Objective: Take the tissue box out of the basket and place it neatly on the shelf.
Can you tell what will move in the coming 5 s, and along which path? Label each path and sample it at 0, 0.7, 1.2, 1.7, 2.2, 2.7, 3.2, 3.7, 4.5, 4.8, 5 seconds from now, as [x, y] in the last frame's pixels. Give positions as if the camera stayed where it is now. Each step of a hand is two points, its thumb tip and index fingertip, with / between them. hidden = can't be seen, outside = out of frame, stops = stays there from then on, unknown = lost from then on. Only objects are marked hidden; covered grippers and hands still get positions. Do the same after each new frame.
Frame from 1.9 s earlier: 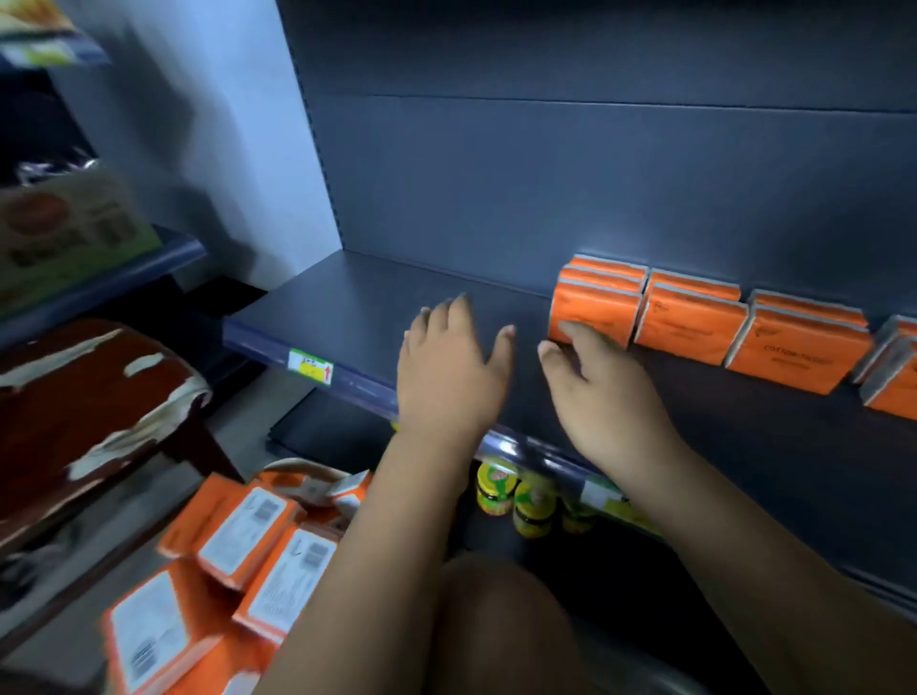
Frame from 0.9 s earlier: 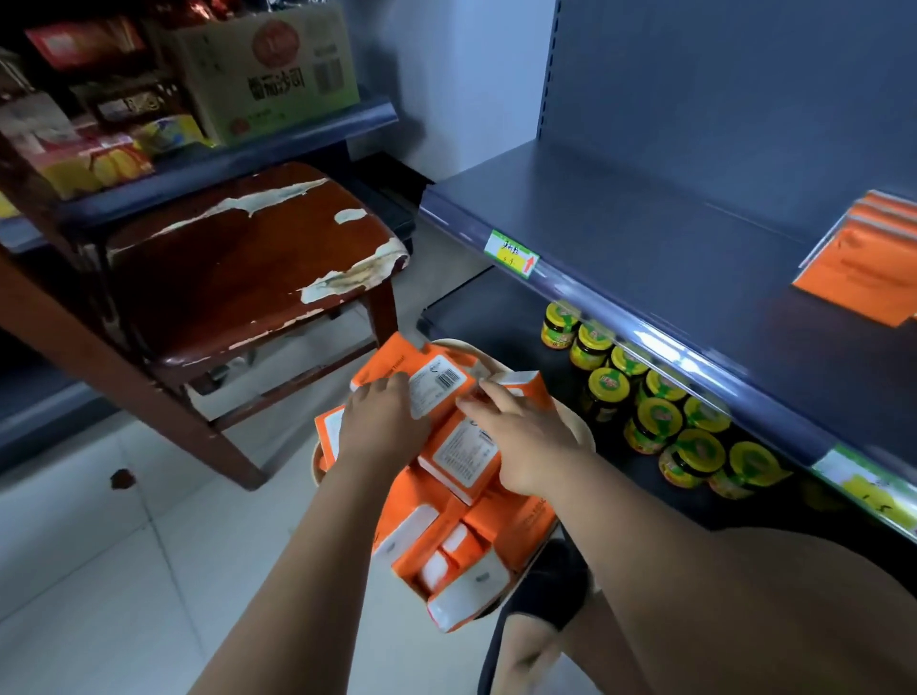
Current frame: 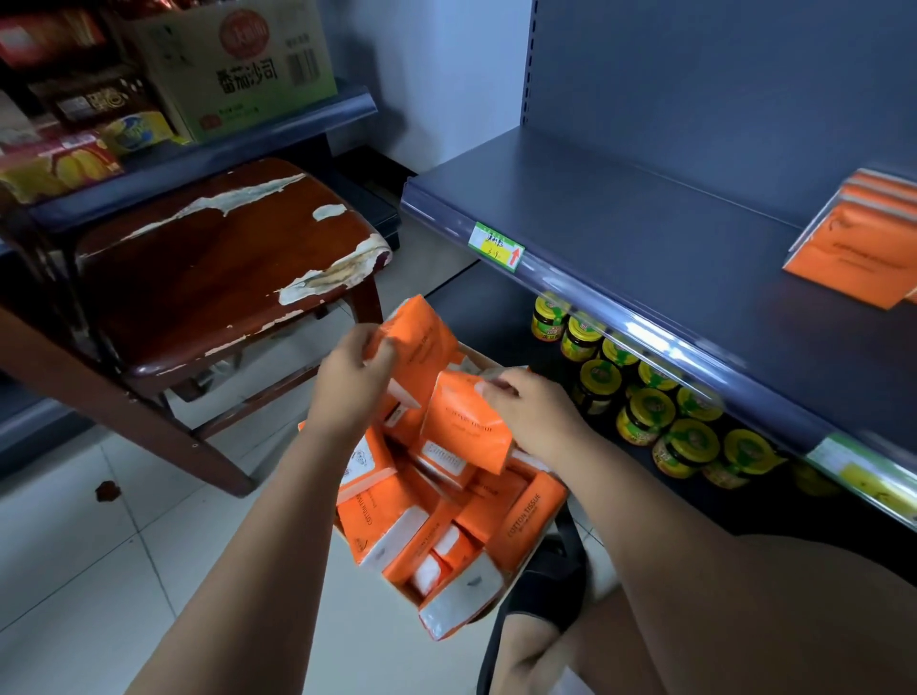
orange tissue pack: [415, 348] [522, 275] outside outside outside outside outside outside outside stops
orange tissue pack: [467, 420] [608, 349] outside outside outside outside outside outside outside stops
left hand: [397, 336]/[389, 330] [517, 314]/[499, 271] outside outside outside outside outside outside outside outside outside
right hand: [477, 384]/[484, 389] [657, 374]/[656, 336] outside outside outside outside outside outside outside outside outside

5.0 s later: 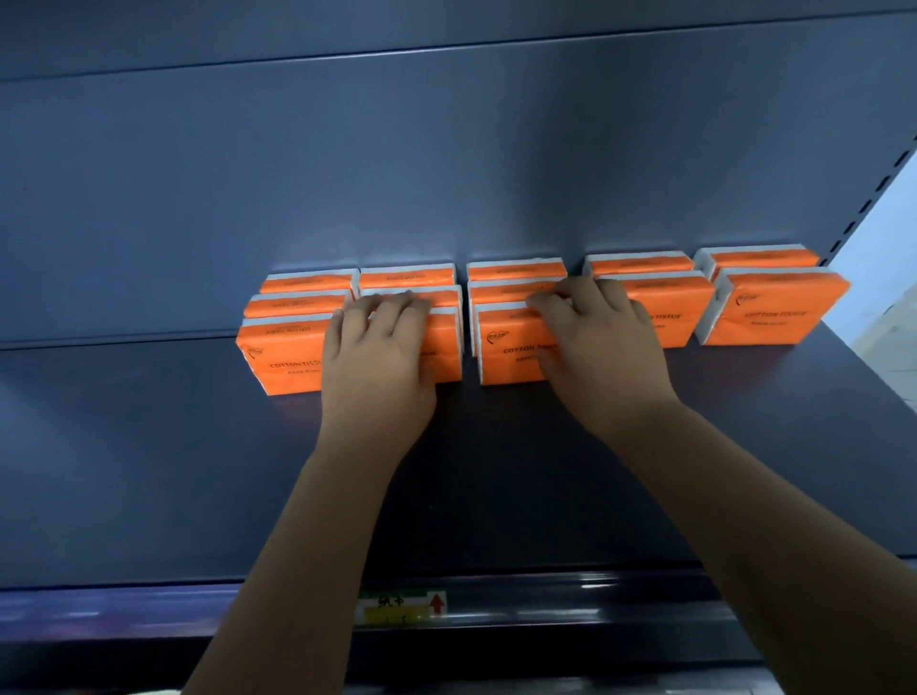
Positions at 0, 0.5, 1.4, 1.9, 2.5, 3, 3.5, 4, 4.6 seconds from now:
orange tissue pack: [418, 347] [398, 349] stops
left hand: [408, 371]/[418, 308] [377, 363]/[334, 308] outside outside outside outside outside outside outside
right hand: [553, 353]/[542, 301] [414, 354]/[445, 292] outside outside outside outside outside outside outside

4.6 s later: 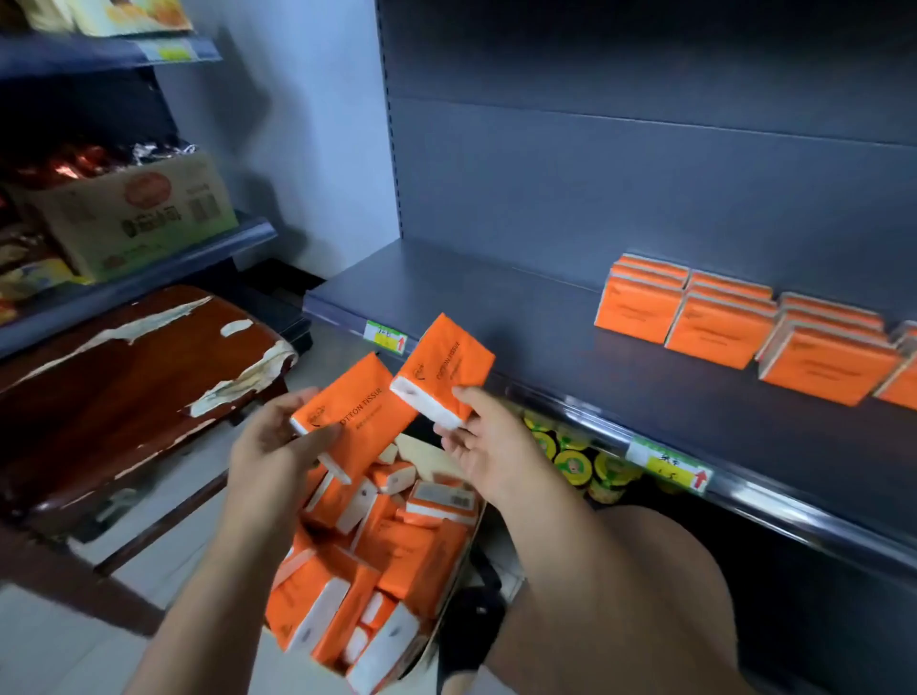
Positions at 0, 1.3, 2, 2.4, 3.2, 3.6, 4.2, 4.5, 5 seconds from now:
orange tissue pack: [354, 416] outside outside outside outside outside stops
orange tissue pack: [443, 370] outside outside outside outside outside outside stops
left hand: [334, 426]/[323, 392] outside outside outside outside outside outside [864, 359]/[811, 298] [455, 388]/[395, 339]
right hand: [448, 391]/[445, 398] outside outside outside outside outside outside outside [477, 393]/[500, 349]

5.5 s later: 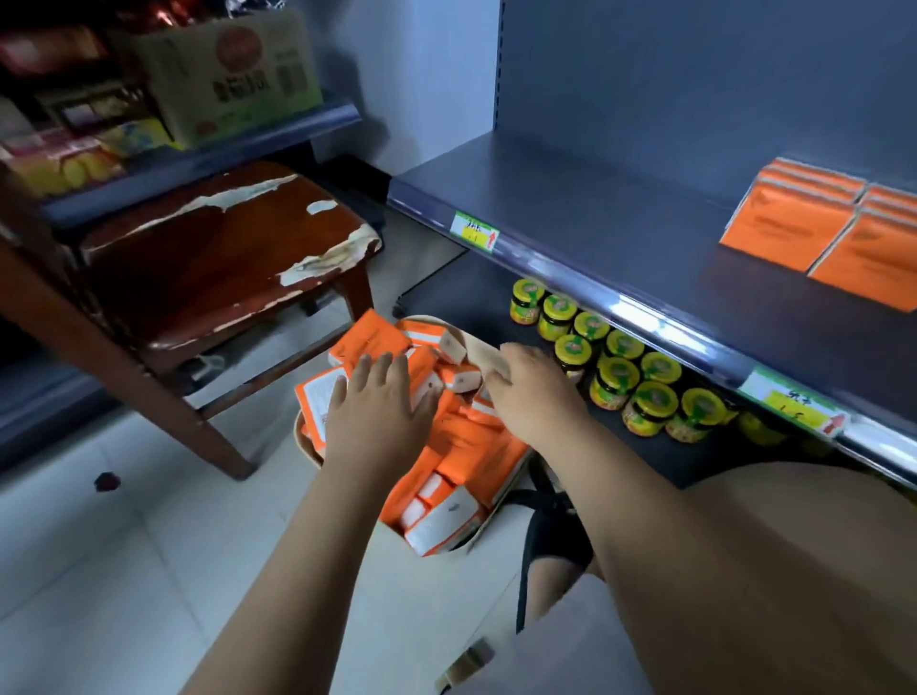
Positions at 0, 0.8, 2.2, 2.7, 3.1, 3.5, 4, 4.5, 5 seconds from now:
orange tissue pack: [420, 373] [415, 367] [502, 304] [760, 305] outside outside [806, 265] [768, 238] [776, 240]
orange tissue pack: [486, 407] [483, 408] [578, 300] [861, 346] outside outside outside [852, 308] [852, 300]
left hand: [433, 383]/[399, 351] [427, 383]/[404, 364] [488, 310]/[470, 252] [741, 276]/[712, 268] outside outside [767, 274]/[784, 241] [721, 240]/[760, 198] [724, 234]/[769, 201]
right hand: [490, 369]/[501, 356] [478, 418]/[494, 395] [592, 299]/[591, 280] outside outside outside outside outside/[916, 262] outside/[907, 257]

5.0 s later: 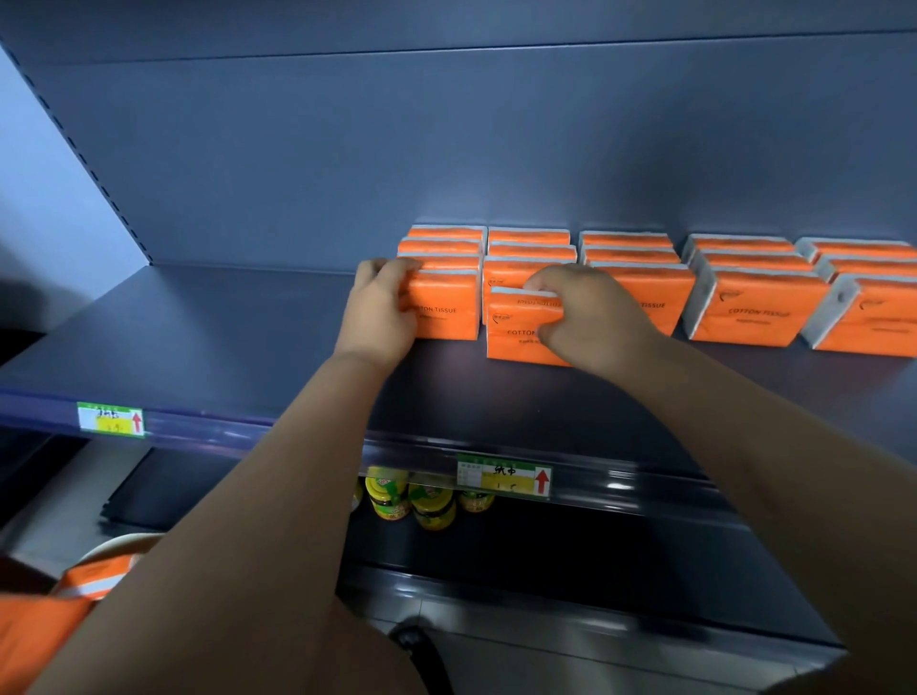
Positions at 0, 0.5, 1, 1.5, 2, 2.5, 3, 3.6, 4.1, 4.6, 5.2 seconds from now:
orange tissue pack: [530, 325] [521, 318] [520, 308] [526, 308] [525, 309] [516, 311] stops
orange tissue pack: outside outside outside outside outside outside outside outside outside [209, 657] [158, 615]
left hand: [388, 317]/[413, 270] [416, 305]/[453, 263] [408, 304]/[440, 263] [405, 306]/[436, 265] [411, 304]/[427, 249] [395, 302]/[342, 252] outside outside/[45, 684] outside outside outside
right hand: [551, 327]/[528, 292] [532, 320]/[524, 277] [539, 305]/[522, 269] [546, 307]/[529, 271] [542, 318]/[521, 267] [409, 301]/[439, 261] outside/[79, 395] [179, 691]/[181, 643] outside [236, 656]/[216, 616] [150, 649]/[181, 584]

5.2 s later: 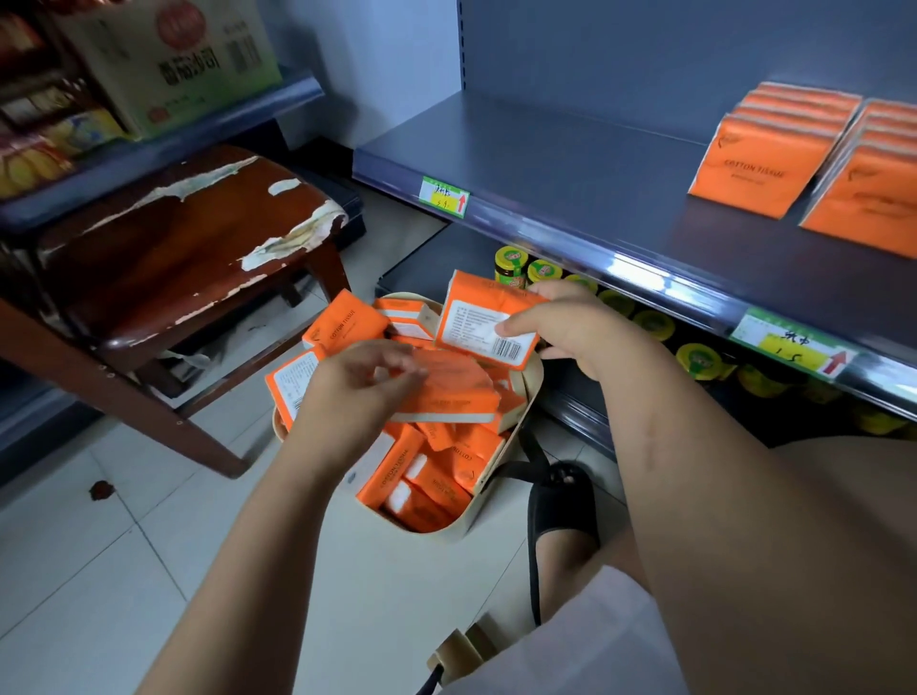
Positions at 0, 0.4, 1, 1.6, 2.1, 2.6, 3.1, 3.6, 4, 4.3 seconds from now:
orange tissue pack: [444, 385] [431, 336] [623, 152] outside outside outside outside outside outside outside
orange tissue pack: [490, 321] [501, 280] [765, 154] outside outside outside outside outside outside outside
left hand: [417, 364]/[426, 369] [412, 356]/[364, 308] [570, 213]/[570, 131] outside outside outside outside outside outside outside
right hand: [491, 335]/[502, 312] [506, 287]/[521, 281] [840, 158]/[780, 135] outside outside outside outside outside outside outside

